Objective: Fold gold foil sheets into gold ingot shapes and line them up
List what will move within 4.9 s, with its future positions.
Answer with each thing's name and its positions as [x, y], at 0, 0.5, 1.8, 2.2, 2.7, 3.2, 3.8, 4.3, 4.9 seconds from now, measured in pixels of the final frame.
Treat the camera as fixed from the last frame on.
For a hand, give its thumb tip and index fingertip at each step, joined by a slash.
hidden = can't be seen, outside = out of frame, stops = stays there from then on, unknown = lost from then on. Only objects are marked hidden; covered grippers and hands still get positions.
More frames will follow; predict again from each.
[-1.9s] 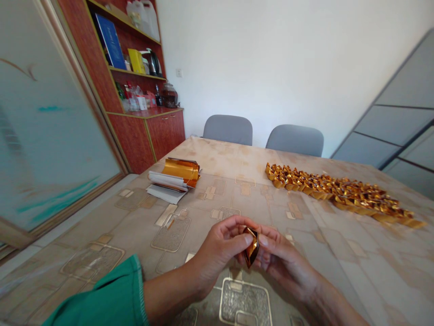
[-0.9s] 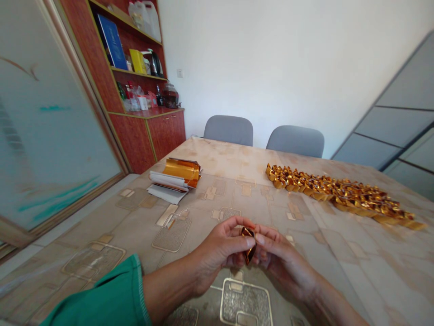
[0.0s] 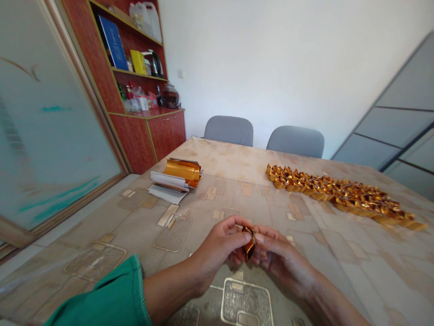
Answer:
folded gold foil ingot: [250, 243] [252, 243] [252, 229] [255, 235] [256, 236] [258, 233] [294, 204] [337, 209] [338, 204]
left hand: [255, 233]/[252, 230] [254, 240]/[250, 230] [246, 229]/[246, 222] [256, 238]/[250, 232] [255, 236]/[250, 233] [255, 233]/[247, 224] [245, 228]/[240, 221] [246, 232]/[244, 225] [246, 237]/[246, 229]
right hand: [255, 237]/[244, 237] [259, 235]/[253, 240] [260, 226]/[254, 228] [255, 231]/[258, 230] [259, 234]/[258, 229] [268, 218]/[253, 227] [292, 209]/[288, 203] [336, 211]/[336, 211] [336, 203]/[341, 205]

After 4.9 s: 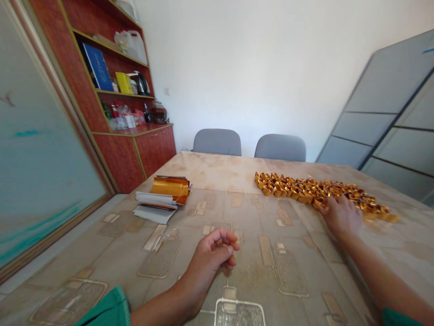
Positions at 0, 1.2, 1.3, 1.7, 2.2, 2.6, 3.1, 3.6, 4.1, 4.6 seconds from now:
gold foil sheet with white back: hidden [166, 181] [166, 182] [164, 178] [261, 254] [251, 242] [240, 284] [234, 269] [237, 264] [235, 263]
left hand: [235, 251]/[234, 242] [151, 193]/[148, 198] [153, 190]/[149, 196] [155, 174]/[157, 177] [235, 258]/[241, 258] [228, 229]/[229, 199] [220, 284]/[231, 279] [212, 280]/[206, 288] [216, 265]/[217, 257] [219, 263]/[218, 256]
right hand: [320, 204]/[325, 205] [274, 224]/[278, 231] [275, 224]/[278, 232] [274, 223]/[277, 230] [279, 235]/[257, 232] [269, 244]/[274, 247] [270, 290]/[252, 289] [255, 263]/[255, 280] [257, 257]/[264, 265] [257, 256]/[263, 263]

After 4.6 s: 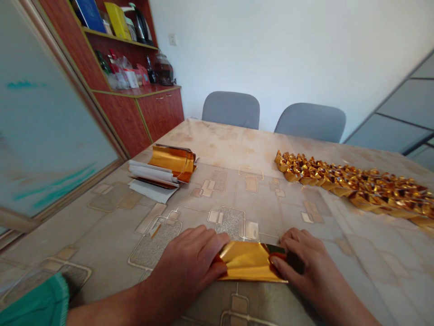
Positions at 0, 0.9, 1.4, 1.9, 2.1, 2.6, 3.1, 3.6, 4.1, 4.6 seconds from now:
left hand: [227, 259]/[226, 249] [233, 276]/[248, 271] [228, 264]/[236, 255] [224, 259]/[221, 251] [224, 259]/[221, 251] [229, 258]/[221, 250] [228, 262]/[221, 247] [224, 263]/[221, 248] [231, 269]/[238, 265] [233, 284]/[244, 273]
right hand: [274, 254]/[283, 265] [257, 276]/[247, 261] [256, 319]/[248, 280] [274, 245]/[270, 237] [276, 244]/[274, 238] [273, 251]/[279, 262] [273, 251]/[273, 263] [273, 250]/[270, 260] stops

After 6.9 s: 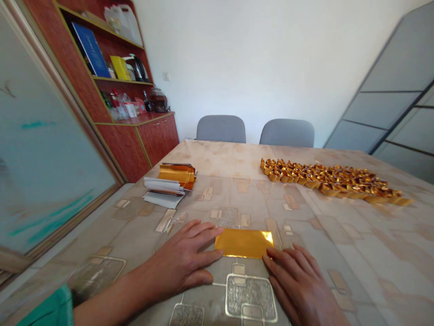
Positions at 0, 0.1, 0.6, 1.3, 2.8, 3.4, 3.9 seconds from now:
gold foil sheet with white back: [244, 244] [248, 242] [245, 242] [241, 239] [245, 237] [241, 237] [239, 236]
left hand: [219, 285]/[228, 255] [234, 282]/[240, 260] [242, 293]/[248, 268] [233, 260]/[229, 261] [227, 257]/[227, 249] [228, 232]/[223, 233] [217, 234]/[224, 236]
right hand: [274, 277]/[263, 263] [274, 277]/[263, 262] [277, 275]/[263, 260] [252, 252]/[249, 259] [242, 250]/[243, 258] [247, 246]/[246, 257] [243, 245]/[242, 254]

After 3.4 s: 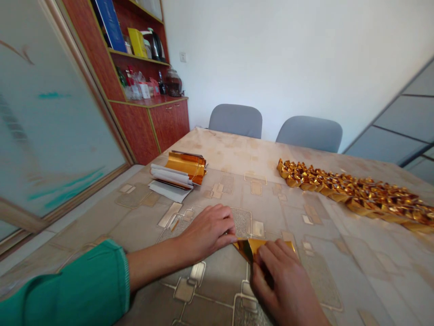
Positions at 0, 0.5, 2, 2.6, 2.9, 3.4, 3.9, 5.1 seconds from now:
gold foil sheet with white back: [252, 248] [251, 247] [250, 246] [246, 248] [247, 247] [248, 247] [248, 247] [276, 257]
left hand: [237, 239]/[231, 238] [225, 239]/[232, 243] [240, 242]/[234, 238] [235, 242]/[231, 235] [238, 239]/[235, 233] [242, 300]/[256, 266] [236, 310]/[254, 267] [258, 236]/[254, 245]
right hand: [258, 260]/[257, 274] [254, 259]/[252, 270] [258, 248]/[255, 262] [256, 249]/[252, 252] [255, 248]/[251, 250] [254, 250]/[251, 250] [259, 249]/[251, 248] [270, 230]/[272, 242]

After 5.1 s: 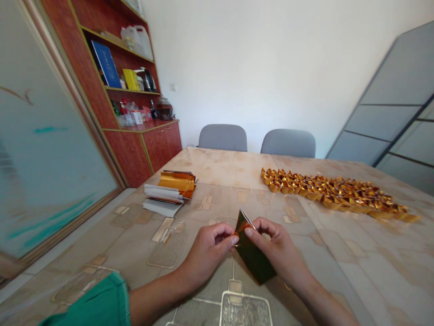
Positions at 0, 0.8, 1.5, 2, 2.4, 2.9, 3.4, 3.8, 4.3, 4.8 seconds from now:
gold foil sheet with white back: [254, 251] [250, 253] [250, 281] [243, 266] [228, 293] [229, 269] [231, 260] [230, 262] stops
left hand: [239, 236]/[237, 245] [236, 242]/[237, 244] [243, 259]/[236, 270] [233, 238]/[227, 245] [237, 253]/[235, 255] [217, 295]/[214, 284] [214, 280]/[212, 281] [218, 274]/[212, 280] [216, 277]/[212, 278] [220, 274]/[221, 272]
right hand: [246, 228]/[250, 240] [247, 229]/[252, 243] [252, 222]/[257, 247] [248, 256]/[232, 248] [236, 287]/[233, 291] [239, 274]/[236, 277] [241, 265]/[244, 279] [243, 266]/[243, 275] [245, 270]/[244, 278] [245, 270]/[243, 275]

